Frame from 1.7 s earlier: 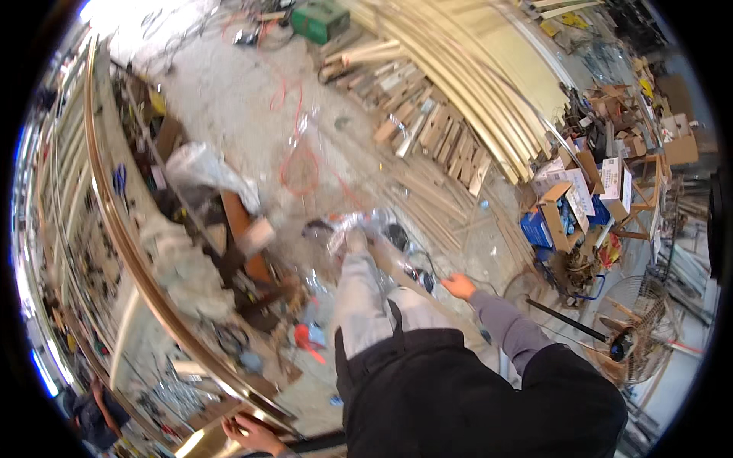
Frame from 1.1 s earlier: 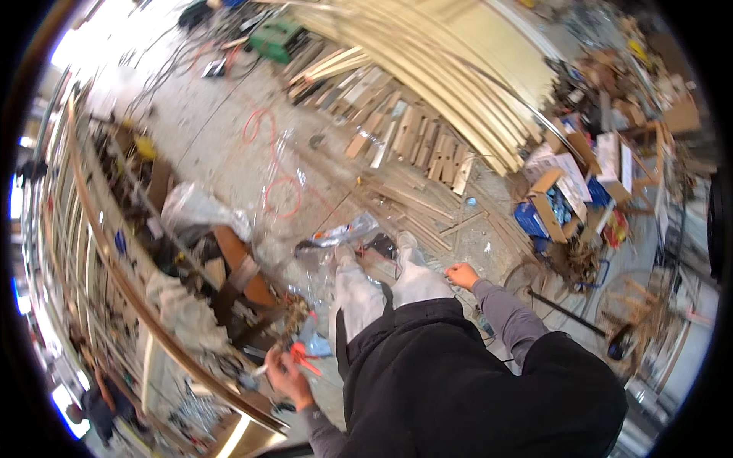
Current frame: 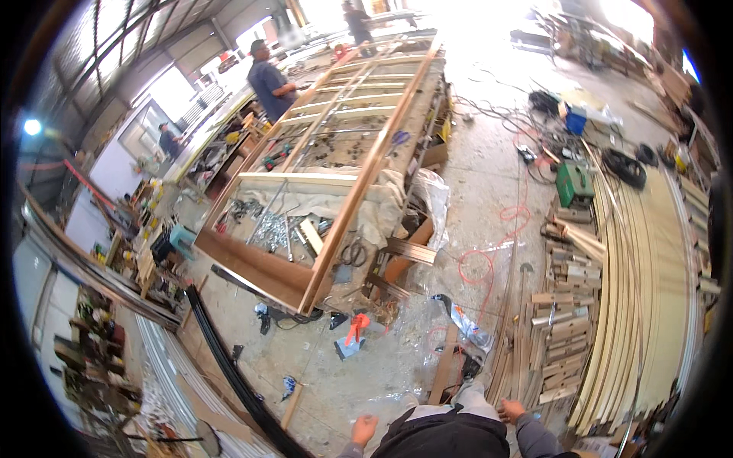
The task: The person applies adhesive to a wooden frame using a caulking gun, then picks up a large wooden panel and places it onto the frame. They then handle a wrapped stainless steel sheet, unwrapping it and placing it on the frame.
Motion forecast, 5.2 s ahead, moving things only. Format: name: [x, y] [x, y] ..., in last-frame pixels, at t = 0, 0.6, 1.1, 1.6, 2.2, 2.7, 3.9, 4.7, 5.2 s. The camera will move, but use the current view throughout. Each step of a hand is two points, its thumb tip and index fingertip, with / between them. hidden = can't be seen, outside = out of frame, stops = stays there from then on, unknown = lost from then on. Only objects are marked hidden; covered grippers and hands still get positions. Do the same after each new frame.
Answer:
long tan cardboard-like strip: [444, 361] [444, 361] [444, 361] [444, 361] [444, 361] [444, 361] [444, 361] [438, 390] [441, 387]
left hand: [377, 417]/[371, 415] [364, 439]/[366, 437] [357, 446]/[361, 447] [334, 416]/[337, 415] [345, 412]/[347, 413] [338, 418]/[340, 418] [307, 264]/[299, 253] unknown
right hand: [501, 399]/[501, 408] [482, 401]/[488, 394] [486, 405]/[492, 410] [475, 430]/[475, 437] [462, 442]/[461, 447] [458, 443]/[460, 448] [459, 399]/[458, 404] [434, 411]/[438, 411] [406, 422]/[425, 426]

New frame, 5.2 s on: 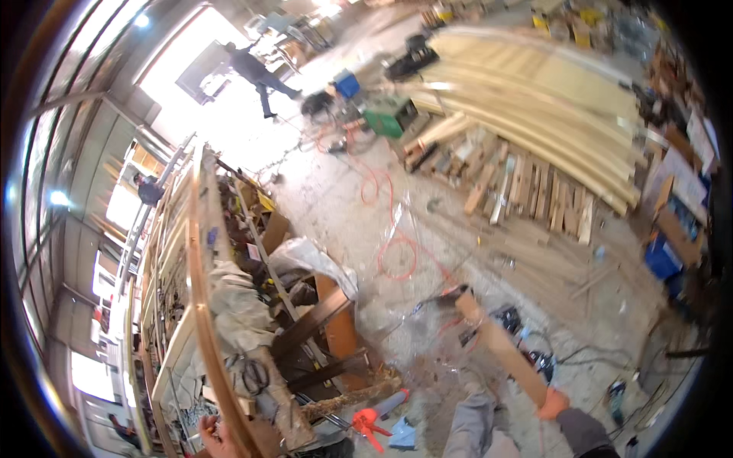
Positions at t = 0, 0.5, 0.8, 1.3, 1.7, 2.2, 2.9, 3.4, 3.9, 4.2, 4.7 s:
long tan cardboard-like strip: [512, 360] [542, 395] [534, 382] hidden [408, 385] [192, 313] [219, 291] stops
narrow bronze metal strip: [326, 373] [326, 373] [326, 373] [326, 373] [326, 373] [326, 373] [326, 373] [326, 373] [306, 358] [313, 360] [341, 366]
left hand: [225, 428]/[211, 420] [237, 419]/[219, 412] [232, 421]/[215, 414] [201, 452]/[186, 440] outside/[196, 451] outside/[201, 451] outside/[199, 454] [197, 457]/[182, 452] outside/[183, 457] outside [199, 450]/[188, 446]
right hand: [534, 415]/[550, 394] [551, 445]/[559, 425] [545, 437]/[561, 407] outside outside [159, 344]/[154, 318] [242, 400]/[248, 397] [347, 356]/[353, 354] [326, 356]/[337, 350] [328, 361]/[333, 357] [380, 369]/[410, 354]

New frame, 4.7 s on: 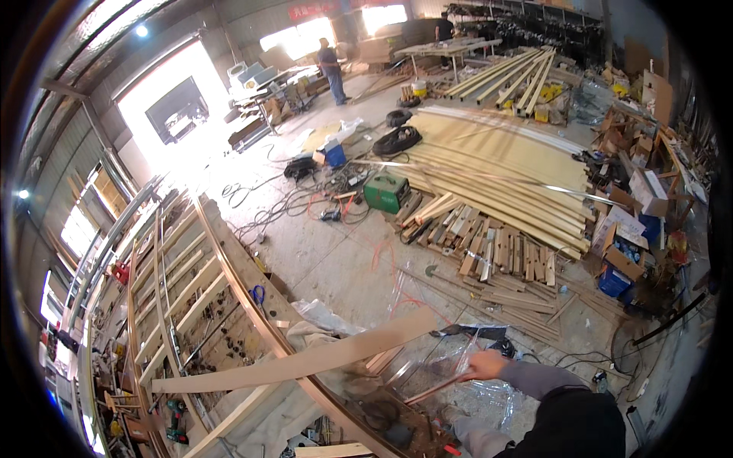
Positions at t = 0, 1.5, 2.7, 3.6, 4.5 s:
narrow bronze metal strip: [435, 389] [352, 442] outside outside outside
right hand: [461, 384]/[474, 371] outside outside outside outside

